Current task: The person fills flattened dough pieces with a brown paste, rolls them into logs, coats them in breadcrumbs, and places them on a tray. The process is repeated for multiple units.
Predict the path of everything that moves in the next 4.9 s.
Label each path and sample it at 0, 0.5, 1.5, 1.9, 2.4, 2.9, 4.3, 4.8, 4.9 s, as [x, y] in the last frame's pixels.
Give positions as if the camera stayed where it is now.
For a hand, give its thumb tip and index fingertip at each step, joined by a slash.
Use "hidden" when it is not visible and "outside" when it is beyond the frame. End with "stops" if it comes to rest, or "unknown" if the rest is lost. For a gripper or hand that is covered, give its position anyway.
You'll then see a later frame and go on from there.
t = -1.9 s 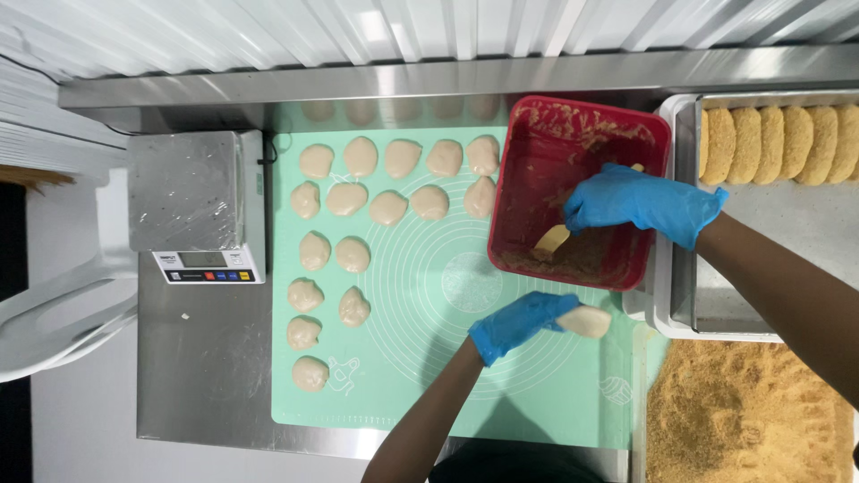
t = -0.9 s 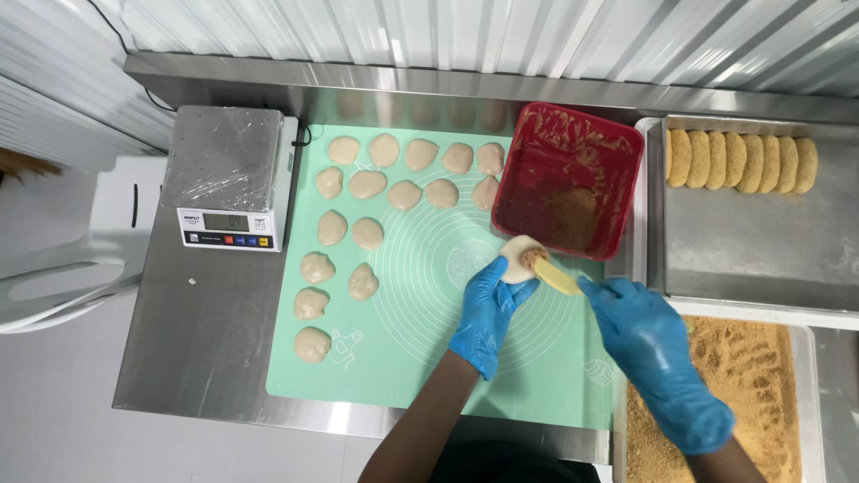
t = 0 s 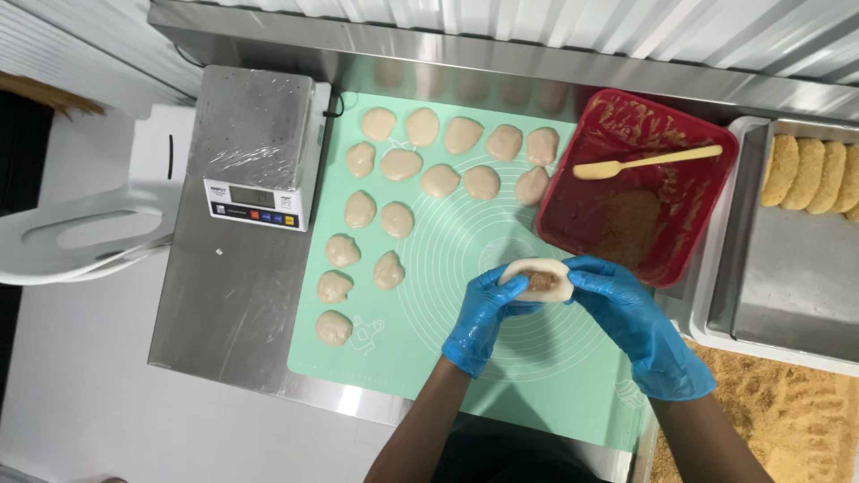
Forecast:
dough piece: [538, 280] [561, 272] [561, 341] [546, 350] [543, 332] [554, 332] [566, 369] [563, 391] [562, 393]
left hand: [521, 279]/[529, 269] [557, 296]/[552, 256] [550, 356]/[552, 320] [538, 355]/[543, 339] [533, 328]/[538, 316] [537, 336]/[549, 313] [564, 362]/[570, 354] [562, 386]/[575, 369] [559, 384]/[571, 372]
right hand: [576, 278]/[561, 270] [564, 312]/[574, 266] [561, 363]/[574, 341] [555, 365]/[557, 347] [559, 345]/[559, 328] [564, 349]/[567, 323] [584, 378]/[588, 364] [576, 392]/[587, 370] [571, 386]/[589, 351]

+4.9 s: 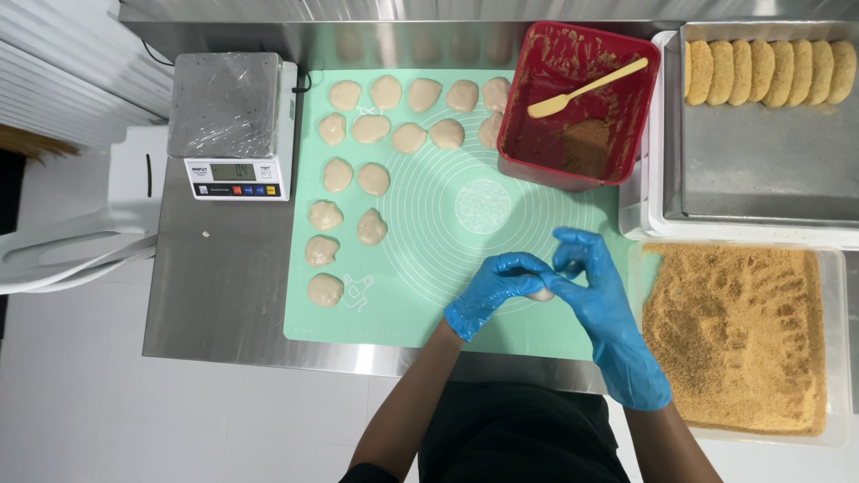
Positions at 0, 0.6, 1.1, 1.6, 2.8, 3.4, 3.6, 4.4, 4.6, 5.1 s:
dough piece: [540, 290] [525, 262] [530, 273] [536, 273] [496, 258] [505, 272] [508, 257] [752, 357] [771, 352] [761, 331]
left hand: [536, 285]/[545, 274] [495, 249]/[508, 230] [516, 265]/[541, 256] [532, 273]/[540, 254] [510, 280]/[505, 241] [535, 313]/[546, 256] [510, 274]/[503, 219] [720, 349]/[726, 333] [726, 352]/[749, 347] [723, 340]/[742, 313]
right hand: [545, 278]/[555, 243] [512, 269]/[524, 247] [545, 287]/[537, 257] [557, 267]/[555, 255] [592, 273]/[598, 253] [571, 276]/[587, 240] [540, 267]/[545, 223] [773, 382]/[790, 364] [776, 365]/[783, 348] [769, 348]/[779, 328]

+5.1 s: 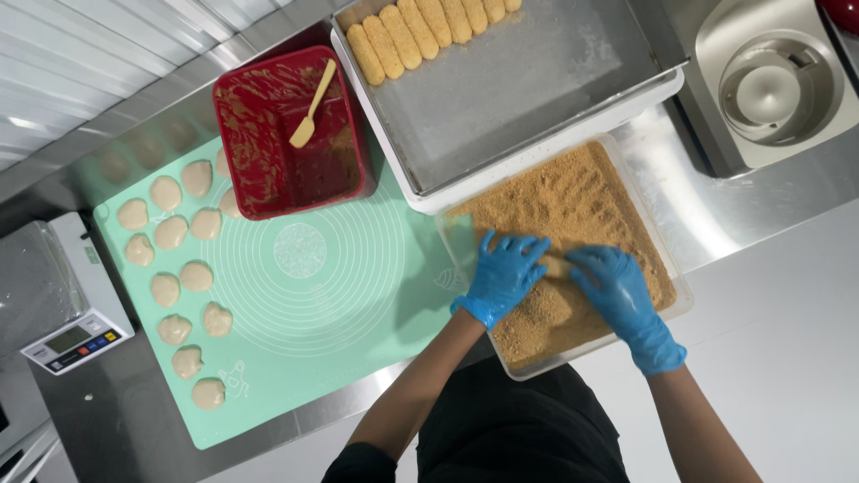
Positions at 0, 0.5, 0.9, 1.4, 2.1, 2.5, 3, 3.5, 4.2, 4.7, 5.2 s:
dough piece: [556, 263] [558, 257] [564, 292] [543, 264] [562, 45] outside outside hidden hidden hidden hidden
dough piece: [216, 319] [216, 319] [216, 319] [216, 319] [216, 319] [216, 319] [216, 319] [216, 319] [335, 283] [333, 283] [325, 283]
left hand: [544, 277]/[547, 245] [544, 237]/[540, 201] [546, 288]/[528, 240] [522, 277]/[521, 246] [550, 39]/[558, 16] outside [554, 15]/outside [328, 263]/[309, 245] [326, 294]/[315, 289] [276, 344]/[271, 335] [278, 339]/[278, 326]
right hand: [568, 276]/[568, 253] [581, 228]/[565, 208] [595, 281]/[595, 264] [546, 281]/[553, 256] [580, 87]/[591, 49] outside outside [577, 197]/[575, 180] [316, 268]/[309, 253] [306, 301]/[279, 264] [283, 297]/[264, 260]

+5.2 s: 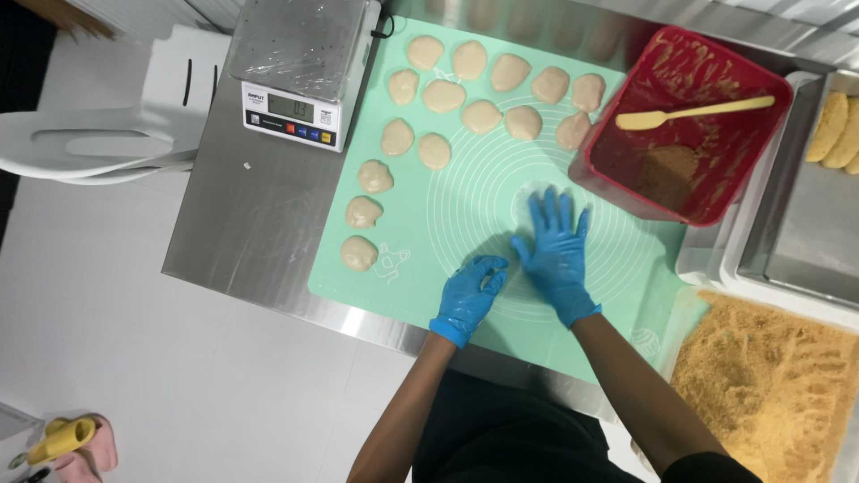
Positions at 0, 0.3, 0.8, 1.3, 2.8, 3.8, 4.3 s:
yellow spatula: [694, 111] [694, 111] [694, 111] [694, 111] [699, 162] [676, 227] [715, 177]
dough piece: [556, 259] [561, 260] [570, 279] [545, 283] [658, 247] [632, 204] [591, 185]
left hand: [502, 276]/[504, 265] [507, 282]/[509, 272] [562, 280]/[566, 266] [512, 251]/[551, 245] [661, 216]/[670, 240] [605, 188]/[635, 170] [587, 176]/[599, 155]
right hand: [513, 240]/[530, 199] [571, 240]/[570, 208] [584, 286]/[582, 271] [560, 311]/[548, 287] [688, 169]/[687, 176] [673, 239]/[684, 222] [720, 182]/[721, 163]

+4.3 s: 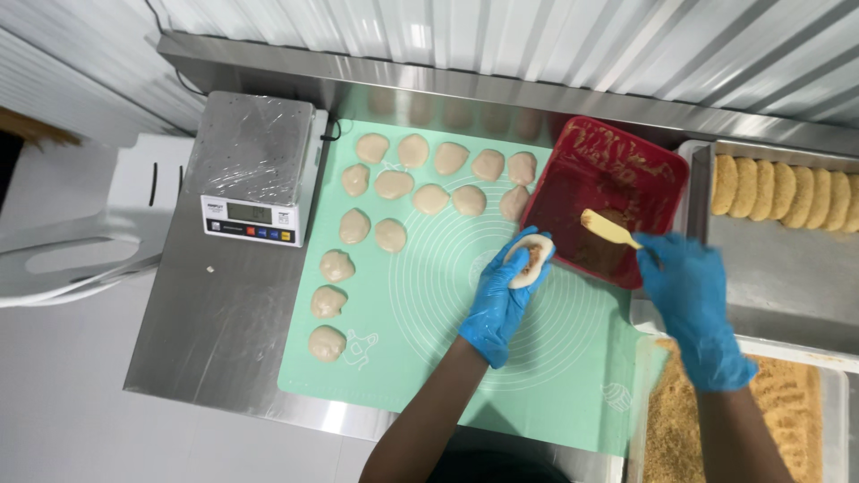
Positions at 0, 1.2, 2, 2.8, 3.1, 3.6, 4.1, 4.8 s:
yellow spatula: [636, 244] [630, 194] stops
dough piece: [529, 260] [526, 273] [514, 316] [519, 361] [517, 349] [516, 341] [519, 327] [525, 293]
left hand: [524, 254]/[533, 233] [518, 263]/[527, 243] [497, 306]/[508, 281] [511, 370]/[513, 353] [505, 351]/[496, 342] [508, 347]/[513, 326] [503, 331]/[512, 311] [520, 305]/[530, 286]
right hand: [638, 251]/[636, 235] [531, 306]/[529, 268] [548, 337]/[557, 311] [527, 378]/[531, 363] [538, 353]/[541, 349] [531, 357]/[525, 331] [525, 344]/[527, 314] [537, 306]/[543, 286]

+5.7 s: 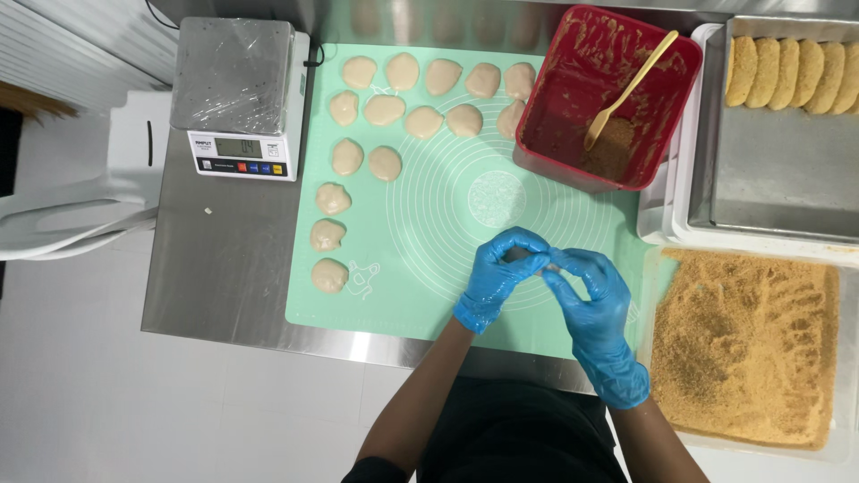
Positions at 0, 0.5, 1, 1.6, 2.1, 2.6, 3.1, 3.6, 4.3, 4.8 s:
dough piece: [538, 262] [549, 288] [538, 257] [543, 283] [547, 281] [547, 288] [517, 267] [528, 258] [545, 247] [745, 362]
left hand: [544, 261]/[544, 250] [548, 277]/[554, 257] [500, 241]/[512, 214] [538, 277]/[555, 266] [543, 277]/[552, 260] [547, 288]/[551, 275] [535, 265]/[536, 243] [541, 292]/[543, 247] [536, 260]/[528, 237] [723, 357]/[728, 342]
right hand: [548, 273]/[557, 259] [555, 268]/[550, 233] [529, 269]/[537, 242] [564, 289]/[558, 269] [564, 280]/[560, 269] [566, 281]/[554, 274] [590, 263]/[583, 248] [597, 281]/[599, 261] [561, 255]/[560, 229] [759, 379]/[768, 365]

